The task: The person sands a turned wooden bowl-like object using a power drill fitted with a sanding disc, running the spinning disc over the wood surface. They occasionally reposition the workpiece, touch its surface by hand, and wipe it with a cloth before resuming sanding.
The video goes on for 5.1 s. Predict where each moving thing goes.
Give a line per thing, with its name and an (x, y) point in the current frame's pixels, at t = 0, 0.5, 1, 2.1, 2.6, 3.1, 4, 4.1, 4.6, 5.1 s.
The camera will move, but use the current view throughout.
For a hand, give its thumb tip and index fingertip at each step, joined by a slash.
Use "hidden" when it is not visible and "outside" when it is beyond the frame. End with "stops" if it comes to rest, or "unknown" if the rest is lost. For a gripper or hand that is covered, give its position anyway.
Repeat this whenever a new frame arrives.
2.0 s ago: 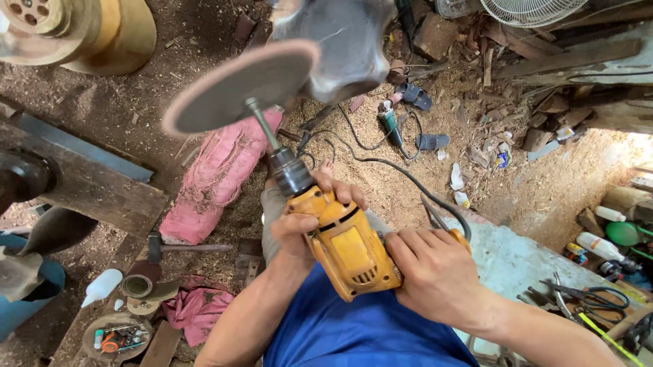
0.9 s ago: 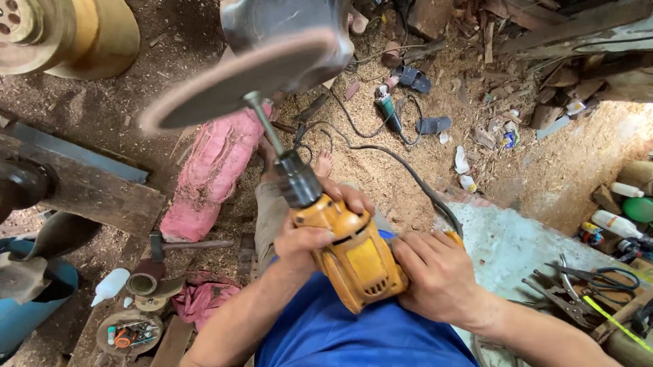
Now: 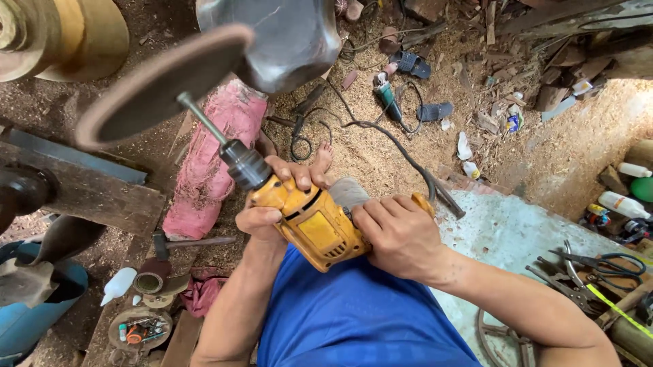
yellow power drill with sanding disc: (286, 202) (282, 200) (297, 206) (427, 148) (426, 147) (424, 156) (251, 158) (243, 164) (196, 147) (191, 148)
left hand: (275, 216)/(287, 179) (264, 210)/(276, 174) (280, 219)/(294, 179) (433, 143)/(436, 117) (433, 149)/(435, 120) (430, 157)/(433, 124) (237, 162)/(262, 112) (227, 168)/(256, 125) (169, 143)/(204, 116) (176, 150)/(205, 132)
right hand: (370, 241)/(356, 211) (368, 237)/(351, 210) (381, 251)/(371, 225) (505, 222)/(503, 194) (509, 221)/(503, 193) (498, 220)/(496, 196) (318, 232)/(319, 206) (314, 241)/(315, 215) (267, 231)/(268, 209) (242, 217)/(247, 183)

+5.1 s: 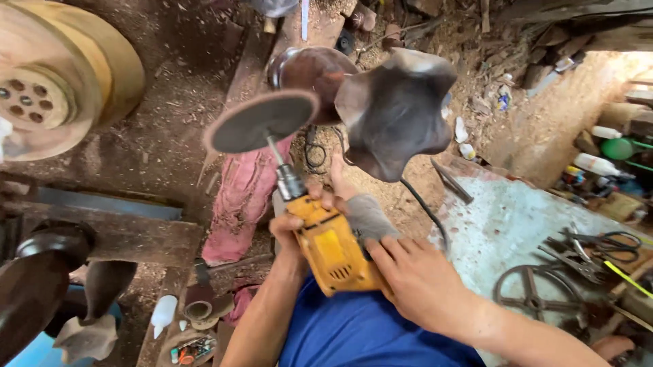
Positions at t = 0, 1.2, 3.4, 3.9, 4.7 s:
yellow power drill with sanding disc: (311, 218) (232, 187) (303, 231) (325, 232) (335, 211)
dark wooden vase with fluted rim: (357, 100) (332, 84) hidden (315, 118) (315, 118)
left hand: (298, 223)/(315, 197) (220, 181)/(226, 175) (293, 235)/(289, 221) (331, 253)/(319, 218) (331, 233)/(333, 193)
right hand: (383, 281)/(380, 248) (341, 21)/(371, 9) unknown

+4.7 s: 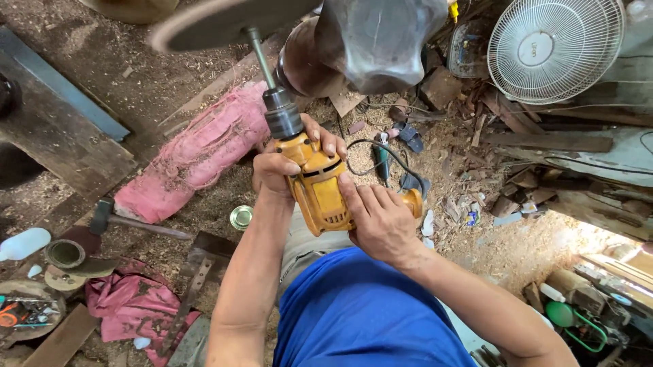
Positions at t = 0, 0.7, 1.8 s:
yellow power drill with sanding disc: (304, 160) (312, 178) (350, 197)
left hand: (292, 170)/(314, 135) (297, 189)/(318, 158) (335, 213)/(352, 180)
right hand: (355, 218)/(347, 173) (367, 228)/(349, 190) (409, 245)/(390, 211)

